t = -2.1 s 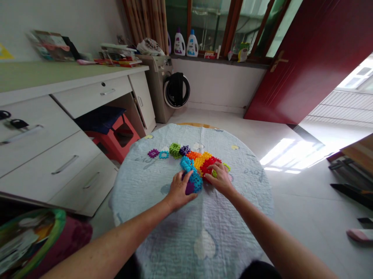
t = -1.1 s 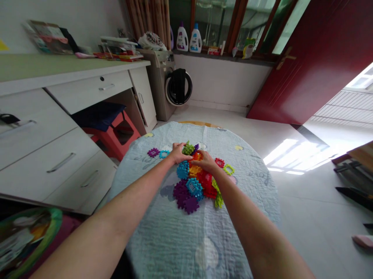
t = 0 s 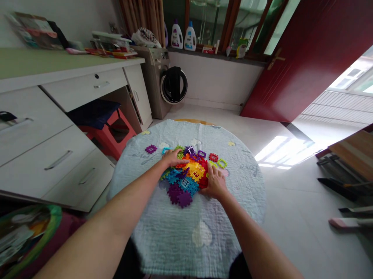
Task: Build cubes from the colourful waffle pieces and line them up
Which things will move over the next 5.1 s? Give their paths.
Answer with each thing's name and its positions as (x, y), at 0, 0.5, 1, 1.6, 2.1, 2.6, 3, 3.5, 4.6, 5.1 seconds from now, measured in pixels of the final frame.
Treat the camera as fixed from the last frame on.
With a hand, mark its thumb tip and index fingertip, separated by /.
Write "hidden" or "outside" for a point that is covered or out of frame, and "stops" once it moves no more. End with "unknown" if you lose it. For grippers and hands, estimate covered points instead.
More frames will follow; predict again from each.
left hand: (187, 163)/(180, 151) (194, 173)/(190, 151) (184, 160)/(182, 147) (181, 208)/(172, 172) (176, 193)/(167, 168) (183, 182)/(182, 159) (182, 174)/(178, 159) (180, 224)/(184, 182) (169, 172)/(168, 162) (189, 245)/(193, 203)
right hand: (201, 191)/(207, 163) (193, 180)/(199, 164) (203, 165)/(198, 168) (190, 157)/(190, 164) (189, 158)/(198, 149) (192, 163)/(192, 156) (208, 161)/(206, 154) (204, 223)/(207, 182) (205, 172)/(207, 166) (187, 180)/(189, 162)

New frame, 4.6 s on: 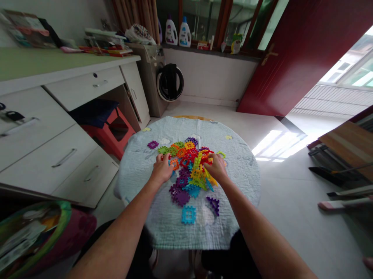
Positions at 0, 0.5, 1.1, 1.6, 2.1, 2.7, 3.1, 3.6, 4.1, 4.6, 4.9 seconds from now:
pile of colourful waffle pieces: (189, 168) (185, 164) (190, 165) (189, 168) (186, 171) (181, 170) (188, 172) (188, 172) (189, 171) (190, 173) (189, 169)
left hand: (173, 164)/(171, 155) (195, 224)/(196, 190) (182, 183)/(185, 181) (181, 171)/(172, 155) (175, 162)/(173, 157) (167, 209)/(172, 173) (172, 179)/(177, 170) (179, 168)/(171, 153) (183, 170)/(182, 158) (177, 163)/(170, 152) (194, 230)/(202, 202)
right hand: (205, 163)/(207, 157) (189, 171)/(190, 155) (217, 162)/(217, 157) (196, 171)/(204, 152) (195, 170)/(197, 156) (176, 168)/(178, 154) (206, 161)/(208, 152) (197, 182)/(205, 160) (193, 176)/(193, 170) (219, 164)/(221, 151) (217, 166)/(225, 153)

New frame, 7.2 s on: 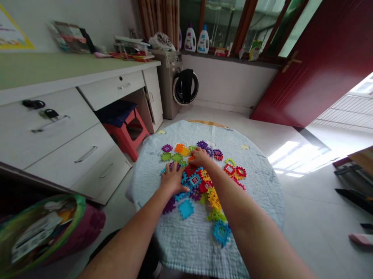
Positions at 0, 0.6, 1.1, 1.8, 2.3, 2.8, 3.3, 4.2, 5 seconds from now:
pile of colourful waffle pieces: (198, 180) (201, 181) (200, 183) (203, 186) (203, 186) (209, 194) (208, 192) (213, 197) (211, 194)
left hand: (188, 190)/(185, 168) (186, 173)/(184, 163) (181, 204)/(184, 170) (176, 165)/(172, 154) (177, 164)/(167, 153) (199, 177)/(197, 161) (197, 181)/(198, 165) (208, 189)/(214, 179) outside/(243, 264)
right hand: (189, 162)/(190, 155) (206, 150)/(208, 147) (203, 162)/(199, 159) (194, 165)/(193, 149) (181, 173)/(181, 163) (223, 182)/(217, 179) (207, 161)/(217, 150) (222, 191)/(219, 173) (243, 190)/(234, 183)

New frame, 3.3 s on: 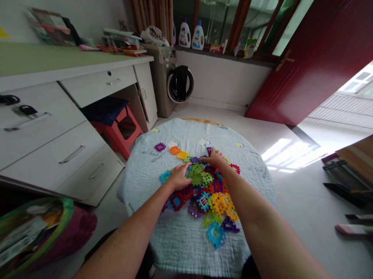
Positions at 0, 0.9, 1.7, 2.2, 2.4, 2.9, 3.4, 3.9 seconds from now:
pile of colourful waffle pieces: (202, 191) (206, 195) (204, 192) (201, 186) (197, 185) (199, 186) (199, 190) (198, 190)
left hand: (190, 179)/(191, 164) (202, 187)/(207, 177) outside/(234, 260) (210, 223)/(210, 224) (202, 216)/(205, 220) (176, 170)/(166, 162) (192, 173)/(188, 163) (181, 151)/(177, 146)
right hand: (201, 159)/(211, 148) (215, 189)/(212, 171) (236, 187)/(227, 181) (227, 186)/(232, 183) (222, 190)/(225, 184) (234, 169)/(241, 164) (217, 169)/(218, 162) (218, 168)/(217, 166)

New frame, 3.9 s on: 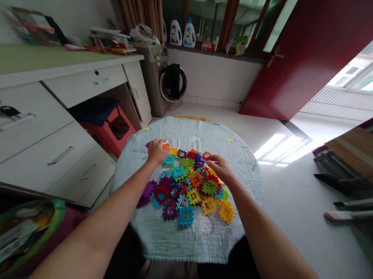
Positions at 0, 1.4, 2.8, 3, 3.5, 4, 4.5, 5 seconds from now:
pile of colourful waffle pieces: (188, 184) (192, 194) (186, 184) stops
left hand: (171, 148)/(167, 143) (188, 176)/(186, 167) (174, 207)/(157, 177) (178, 203)/(165, 175) (170, 221)/(162, 181) (171, 208)/(165, 178) (167, 203)/(166, 182) (166, 189)/(166, 175)
right hand: (207, 162)/(206, 160) (211, 170)/(209, 167) (201, 199)/(208, 182) (198, 192)/(202, 181) (220, 216)/(221, 198) (206, 194)/(211, 180) (203, 226)/(205, 212) (204, 199)/(202, 197)

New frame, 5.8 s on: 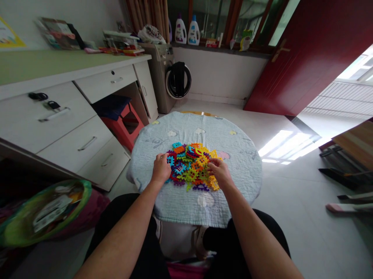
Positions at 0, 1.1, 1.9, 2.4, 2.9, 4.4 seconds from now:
left hand: (167, 163)/(169, 154) (191, 177)/(192, 175) (186, 159)/(186, 157) (171, 155)/(168, 151) (175, 159)/(173, 153) (180, 157)/(180, 153)
right hand: (209, 163)/(210, 162) (210, 172)/(209, 171) (216, 159)/(212, 147) (222, 165)/(218, 161) (220, 168)/(219, 160) (213, 152)/(214, 151)

